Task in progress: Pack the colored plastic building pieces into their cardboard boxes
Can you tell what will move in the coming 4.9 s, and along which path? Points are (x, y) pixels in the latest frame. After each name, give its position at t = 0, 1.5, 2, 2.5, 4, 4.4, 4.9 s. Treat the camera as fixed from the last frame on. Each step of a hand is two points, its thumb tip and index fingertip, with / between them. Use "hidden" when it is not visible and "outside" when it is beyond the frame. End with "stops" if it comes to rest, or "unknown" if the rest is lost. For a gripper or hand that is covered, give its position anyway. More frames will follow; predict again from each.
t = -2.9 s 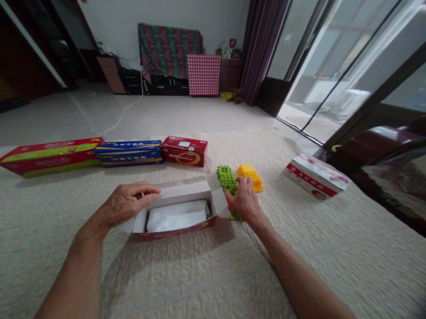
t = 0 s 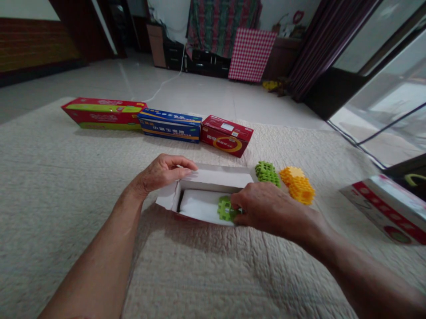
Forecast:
open red cardboard box: (208, 202) (208, 202) (208, 202) (208, 202) (214, 201) (215, 195) (216, 189)
green square lattice piece: (227, 209) (229, 189) stops
green square lattice piece: hidden (272, 187) (272, 189) (278, 196) (262, 207) (262, 207) (269, 196)
left hand: (190, 172)/(196, 171) (179, 165)/(181, 161) (170, 155)/(171, 151) (154, 149)/(152, 147) (176, 178)/(179, 173) (179, 168)/(183, 165) unknown
right hand: (239, 216)/(241, 215) (278, 189)/(273, 182) (279, 193)/(276, 189) (279, 196)/(278, 197) (261, 211)/(259, 200) (259, 207)/(259, 197) (265, 194)/(266, 183)

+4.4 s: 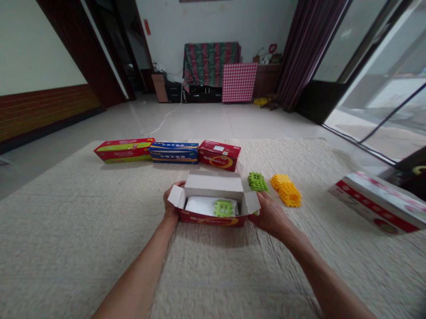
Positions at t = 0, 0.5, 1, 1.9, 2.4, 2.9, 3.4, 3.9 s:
open red cardboard box: (212, 206) (213, 200) (213, 195) stops
green square lattice piece: (256, 213) (261, 203) (225, 191) (204, 197) stops
green square lattice piece: (259, 184) (259, 184) (259, 184) (259, 184) (259, 184) (259, 184) (263, 190) (251, 180)
right hand: (252, 213)/(251, 204) (256, 201)/(255, 191) (228, 192)/(225, 179) (212, 197)/(211, 191) (246, 180)/(247, 181) (273, 192)/(267, 186) (263, 190)/(260, 188) (253, 171)/(251, 171)

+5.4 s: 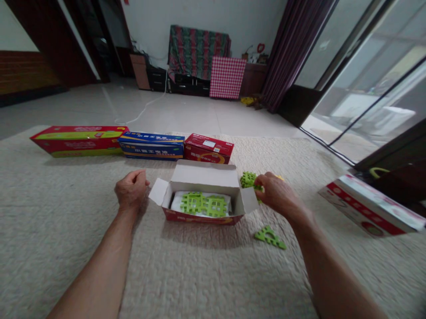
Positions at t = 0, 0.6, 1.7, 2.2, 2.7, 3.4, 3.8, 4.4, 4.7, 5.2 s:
green square lattice piece: (256, 186) (251, 183) (218, 205) (217, 206) (217, 206) (217, 206) (217, 206) hidden hidden hidden
green square frame piece: hidden hidden hidden (255, 187) (256, 190) (259, 185) (230, 189) (218, 203) stops
right hand: (258, 190)/(256, 187) (253, 175)/(250, 174) (226, 189)/(226, 191) (263, 182)/(258, 181) (258, 188)/(257, 185) (268, 181)/(267, 181) (237, 184)/(234, 185) (224, 193)/(225, 201) (226, 191)/(225, 195) (263, 175)/(259, 175)

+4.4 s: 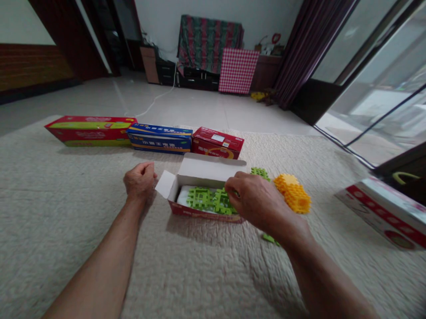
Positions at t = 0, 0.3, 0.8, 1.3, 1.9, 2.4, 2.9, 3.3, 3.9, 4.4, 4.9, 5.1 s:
green square lattice piece: hidden hidden (264, 182) (264, 180) (270, 191) (270, 199) (283, 194) (201, 195) stops
right hand: (233, 190)/(233, 198) (235, 187)/(234, 191) (275, 174)/(270, 173) (267, 183)/(263, 178) (272, 188)/(268, 189) (267, 209)/(263, 196) (281, 202)/(280, 192) (211, 201)/(206, 188) (213, 196)/(212, 186) (273, 175)/(269, 172) (264, 181)/(257, 176) (263, 182)/(258, 177)

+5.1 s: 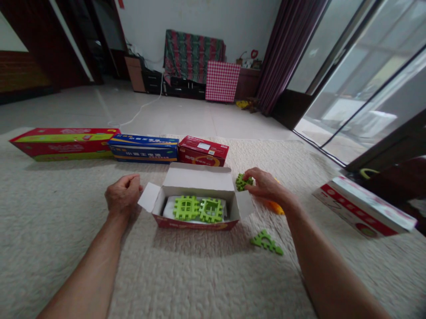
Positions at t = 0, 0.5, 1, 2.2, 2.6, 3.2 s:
green square lattice piece: (245, 182) (238, 179) (215, 206) (212, 210) (212, 210) hidden
green square frame piece: hidden hidden (241, 183) (245, 183) (221, 176) (181, 204)
right hand: (249, 186)/(244, 182) (241, 189)/(238, 178) (222, 216)/(216, 205) (247, 188)/(244, 184) (223, 184)/(222, 171) (185, 213)/(187, 199)

